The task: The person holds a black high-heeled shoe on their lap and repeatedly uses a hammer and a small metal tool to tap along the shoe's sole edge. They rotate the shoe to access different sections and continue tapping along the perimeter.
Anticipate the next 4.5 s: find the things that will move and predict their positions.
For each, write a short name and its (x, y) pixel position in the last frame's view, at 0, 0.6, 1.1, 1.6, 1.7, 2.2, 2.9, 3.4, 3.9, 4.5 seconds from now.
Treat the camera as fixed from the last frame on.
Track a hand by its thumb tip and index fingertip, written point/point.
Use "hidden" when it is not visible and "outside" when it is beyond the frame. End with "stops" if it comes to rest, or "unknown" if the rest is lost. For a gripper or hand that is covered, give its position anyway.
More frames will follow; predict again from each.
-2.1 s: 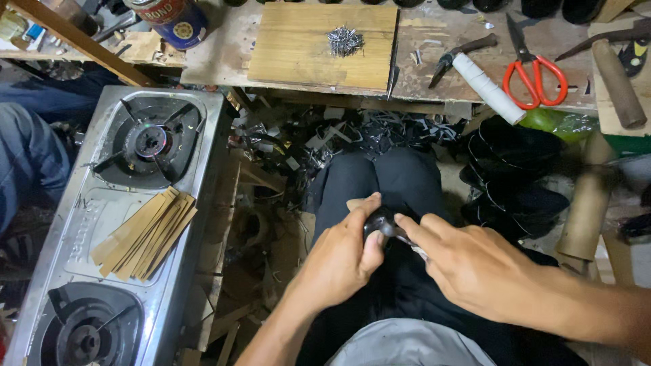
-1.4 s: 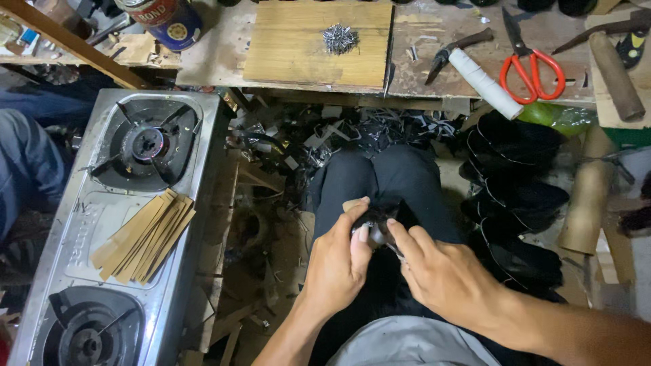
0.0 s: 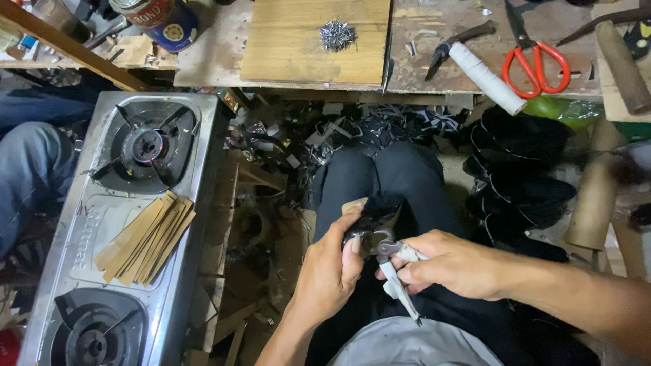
black shoe on a wooden last: (374, 224) (375, 223) (369, 219) (371, 222) (373, 220) (374, 224) (371, 224) (371, 229) (367, 227) (352, 219)
metal pincers with white-wrapped handles: (395, 264) (402, 251) (382, 245) (381, 247) (380, 248) (383, 261) (384, 270) (403, 283) (393, 271) (377, 244)
left hand: (358, 240)/(356, 213) (371, 253)/(363, 217) (348, 234)/(357, 204) (352, 235)/(354, 210) (348, 244)/(353, 226) (353, 252)/(354, 232) (354, 255)/(353, 239) (362, 262)/(356, 242) (346, 247)/(343, 232) (322, 219)/(332, 218)
right hand: (404, 274)/(382, 274) (428, 274)/(391, 234) (397, 265)/(384, 230) (402, 268)/(385, 227) (391, 268)/(378, 229) (392, 278)/(384, 238) (389, 286)/(383, 248) (404, 293)/(405, 301) (400, 286)/(394, 274) (372, 260)/(365, 256)

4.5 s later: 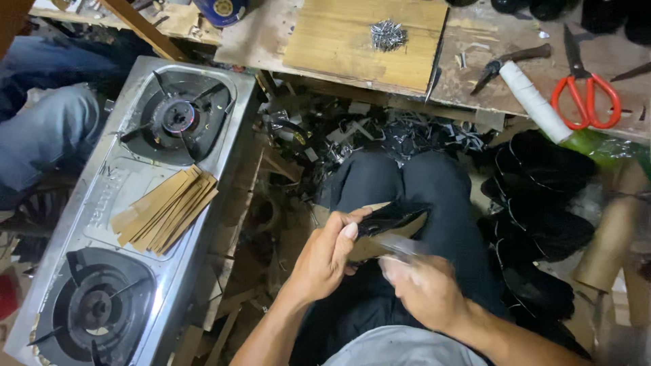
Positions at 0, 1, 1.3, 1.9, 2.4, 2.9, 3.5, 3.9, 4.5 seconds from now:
black shoe on a wooden last: (380, 230) (413, 238) (410, 240) (412, 240) (411, 243) (413, 246) (413, 243) (400, 242) (388, 237)
metal pincers with white-wrapped handles: (401, 258) (409, 308) stops
hammer with white-wrapped handle: hidden (523, 86) (644, 106) (511, 224) (478, 213) (559, 221) (542, 92) (546, 109) (546, 109)
left hand: (352, 225)/(359, 225) (422, 149)/(445, 178) (416, 155)/(440, 183) (421, 161)/(439, 184) (416, 160)/(438, 190) (408, 158)/(434, 189) (403, 160)/(428, 180) (382, 183)/(407, 191) (354, 173)/(385, 169)
right hand: (395, 273)/(387, 268) (501, 108)/(516, 65) (578, 146)/(614, 127) (460, 234)/(475, 221) (474, 242)/(479, 231) (513, 245)/(504, 230) (531, 114)/(552, 82) (432, 307)/(432, 301) (478, 318)/(474, 299)

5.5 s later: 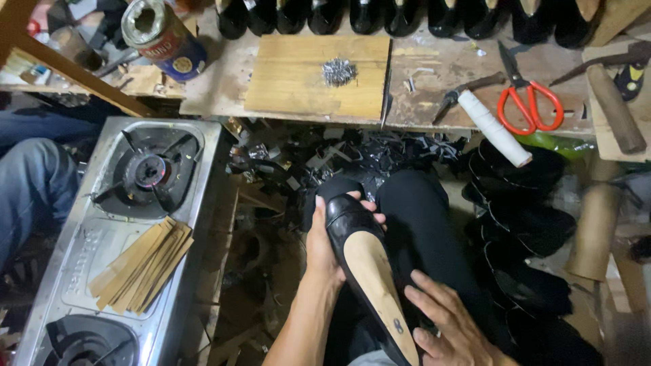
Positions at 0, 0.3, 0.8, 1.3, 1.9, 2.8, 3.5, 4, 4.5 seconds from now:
black shoe on a wooden last: (368, 272) (388, 300) (401, 292) (402, 300) (400, 291) (397, 292) (384, 285) (395, 284) (412, 283)
metal pincers with white-wrapped handles: (457, 344) (457, 344) (457, 344) (457, 344) (457, 344) (457, 344) (457, 344) (460, 306) (448, 281)
left hand: (316, 200)/(357, 197) (377, 238)/(386, 224) (397, 294)/(392, 232) (394, 267)/(398, 231) (382, 249)/(390, 223) (399, 277)/(389, 220) (385, 260)/(368, 216) (397, 263)/(374, 213) (416, 276)/(394, 221)
right hand: outside/(417, 325) (398, 338)/(401, 288) (407, 276)/(406, 232) (420, 266)/(414, 240) (418, 254)/(413, 235) (404, 262)/(401, 229) (418, 295)/(415, 269) (461, 328)/(456, 305) (440, 292)/(442, 296)

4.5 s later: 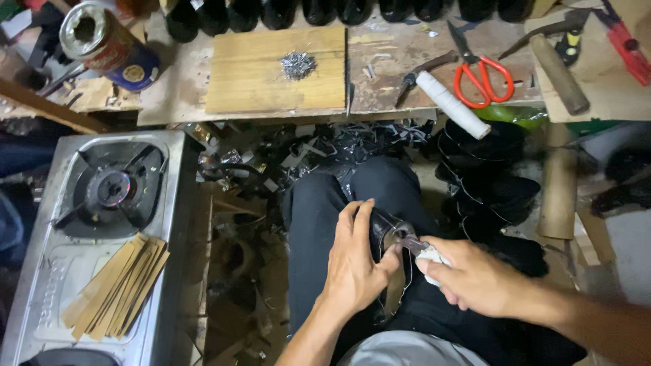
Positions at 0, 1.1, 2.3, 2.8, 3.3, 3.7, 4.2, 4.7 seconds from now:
black shoe on a wooden last: (391, 259) (352, 256) (405, 253) (387, 244) (377, 246) (373, 256) stops
metal pincers with white-wrapped handles: (423, 252) (327, 51) (461, 263) (422, 241) (396, 242) (392, 249) (410, 263) (406, 268)
left hand: (393, 251)/(367, 202) (342, 232)/(329, 196) (415, 264)/(388, 210) (392, 241)/(367, 193) (380, 235)/(359, 191) (360, 233)/(348, 196) (361, 253)/(354, 209) (363, 253)/(356, 212)
right hand: (418, 264)/(421, 268) (338, 67)/(339, 60) (468, 272)/(476, 278) (421, 250)/(423, 258) (391, 244)/(394, 232) (394, 253)/(387, 252) (417, 261)/(395, 268) (405, 271)/(402, 288)

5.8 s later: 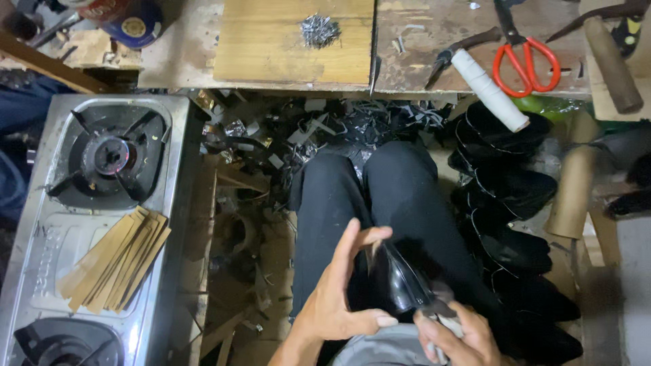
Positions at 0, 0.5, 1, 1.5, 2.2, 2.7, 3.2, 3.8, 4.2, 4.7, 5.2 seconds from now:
black shoe on a wooden last: (399, 277) (423, 249) (405, 241) (413, 238) (400, 231) (398, 232) (395, 233) (327, 235) (180, 236) (36, 145) (56, 160)
metal pincers with white-wrapped handles: (441, 323) (460, 292) (430, 273) (451, 266) (427, 252) (420, 259) (437, 248) (421, 262) (400, 255) (402, 248) (402, 249)
left hand: (390, 321)/(359, 221) (411, 278)/(413, 215) (399, 256)/(392, 197) (409, 263)/(405, 204) (401, 247)/(396, 192) (392, 237)/(386, 196) (372, 236)/(347, 195) (317, 279)/(310, 226) (213, 284)/(185, 245) (81, 169)/(57, 155) (92, 221)/(15, 182)
right hand: (427, 337)/(418, 323) (452, 287)/(437, 275) (443, 287)/(418, 267) (460, 271)/(449, 272) (421, 256)/(419, 246) (411, 265)/(408, 252) (429, 248)/(427, 256) (425, 267)/(404, 262) (396, 256)/(389, 251) (395, 247)/(391, 243) (393, 248)/(394, 239)

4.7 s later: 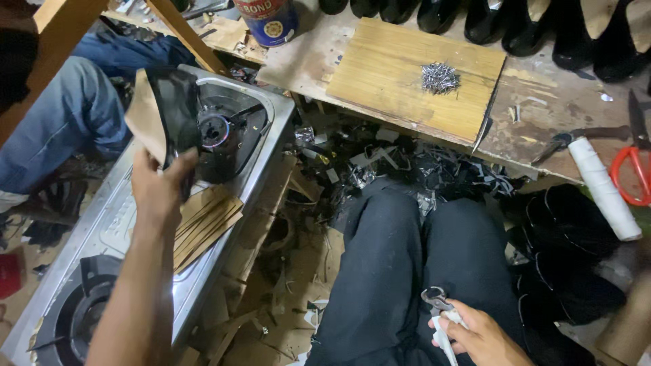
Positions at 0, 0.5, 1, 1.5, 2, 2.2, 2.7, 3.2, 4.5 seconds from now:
black shoe on a wooden last: (167, 120) (178, 138) (391, 238) (443, 262) (442, 260) (444, 260) (445, 261) (445, 256) (437, 256)
metal pincers with white-wrapped handles: (445, 319) (444, 320) (459, 306) (446, 303) (458, 296) (449, 292) (455, 291) (479, 280) (410, 307)
left hand: (194, 151)/(176, 132) (184, 199)/(143, 148) (352, 280)/(350, 232) (431, 271)/(433, 241) (429, 275)/(432, 249) (429, 276)/(434, 248) (443, 271)/(450, 241) (449, 258)/(450, 232) (390, 280)/(396, 253)
right hand: (439, 316)/(433, 308) (436, 316)/(436, 305) (448, 315)/(440, 291) (447, 312)/(436, 296) (456, 306)/(458, 280) (454, 310)/(460, 290) (458, 302)/(444, 288) (483, 296)/(485, 264) (413, 317)/(398, 304)

